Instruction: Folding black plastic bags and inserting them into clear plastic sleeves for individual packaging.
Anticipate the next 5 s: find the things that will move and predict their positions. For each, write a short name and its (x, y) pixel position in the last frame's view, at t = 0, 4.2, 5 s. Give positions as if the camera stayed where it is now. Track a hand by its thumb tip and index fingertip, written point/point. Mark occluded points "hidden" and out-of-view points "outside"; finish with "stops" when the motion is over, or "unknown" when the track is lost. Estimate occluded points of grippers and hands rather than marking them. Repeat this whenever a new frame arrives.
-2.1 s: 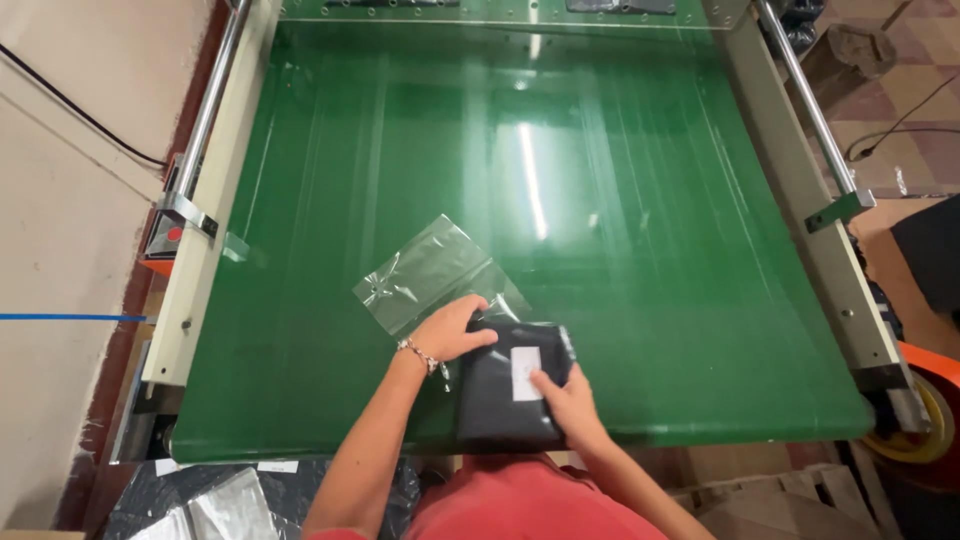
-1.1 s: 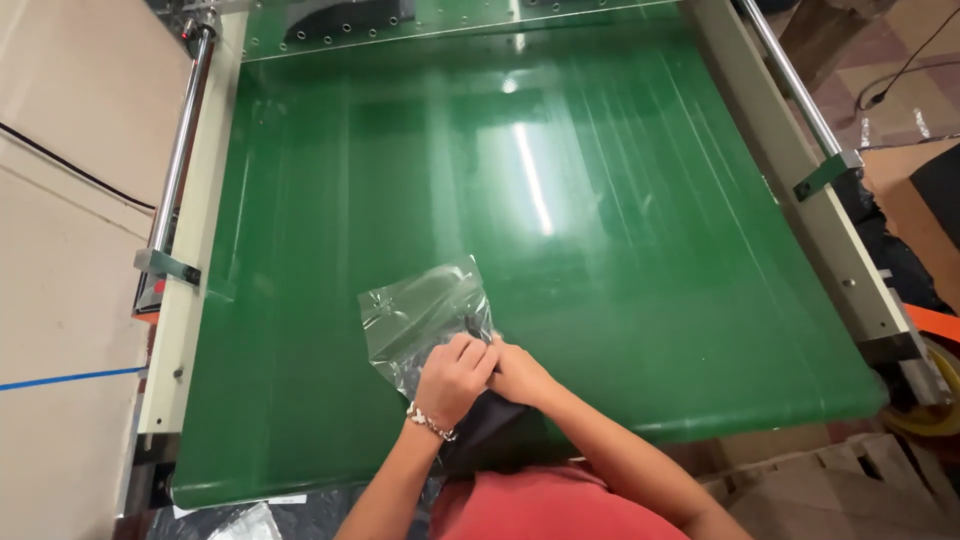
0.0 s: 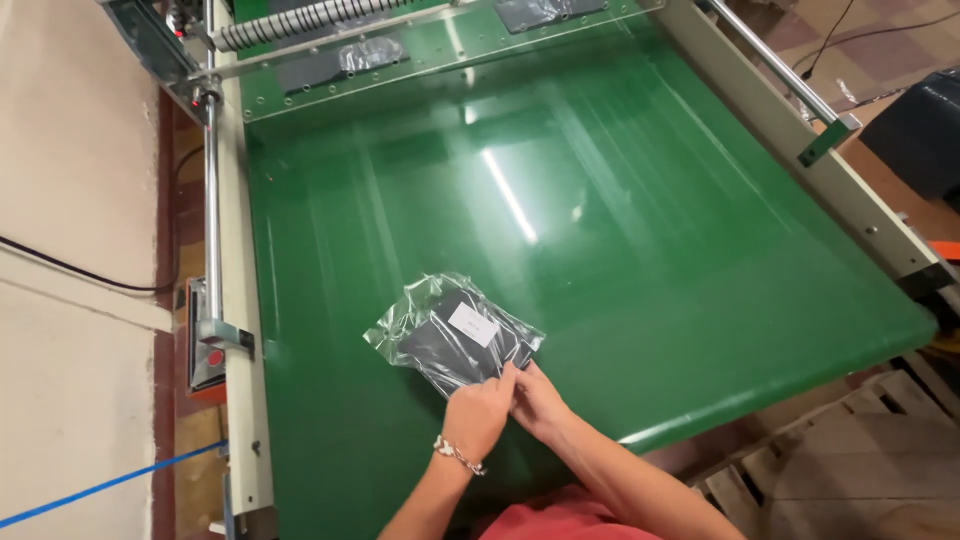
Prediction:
left hand: (497, 390)/(507, 364) outside outside

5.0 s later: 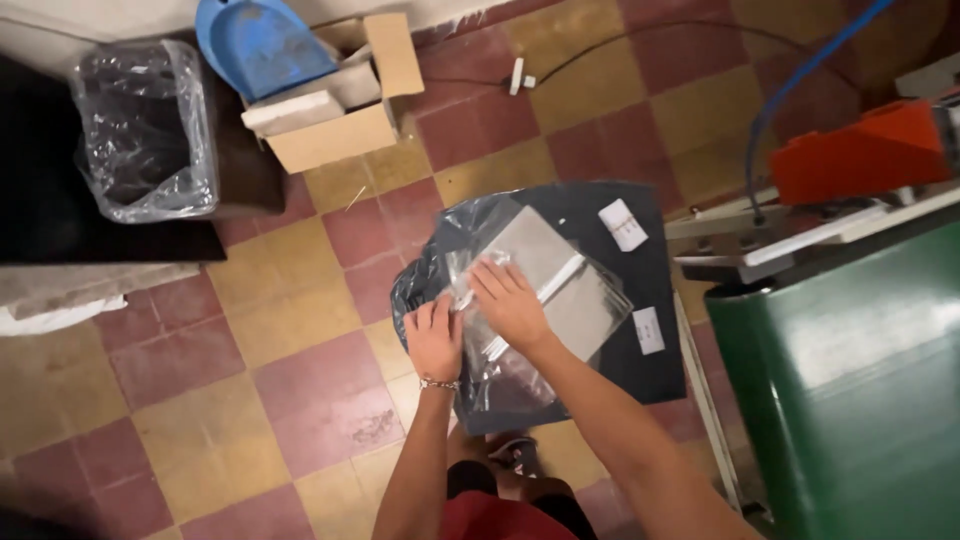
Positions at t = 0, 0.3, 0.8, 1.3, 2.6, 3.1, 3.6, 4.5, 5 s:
clear plastic sleeve: (522, 297) (513, 295) (506, 305) (516, 311) (521, 318) (523, 317) (519, 312) (519, 301) (518, 303)
left hand: (461, 312)/(447, 294) (453, 304)/(445, 293) (454, 304)/(456, 299) (460, 308)/(460, 302) (470, 306)/(468, 313) (468, 303)/(466, 312) (469, 325)/(461, 312) (458, 325)/(455, 322) (457, 318)/(450, 316)
right hand: (473, 297)/(466, 277) (458, 294)/(467, 294) (459, 308)/(467, 299) (468, 308)/(470, 300) (469, 299)/(471, 294) (461, 301)/(474, 294) (464, 293)/(462, 285) (461, 311)/(465, 306) (462, 310)/(465, 304)

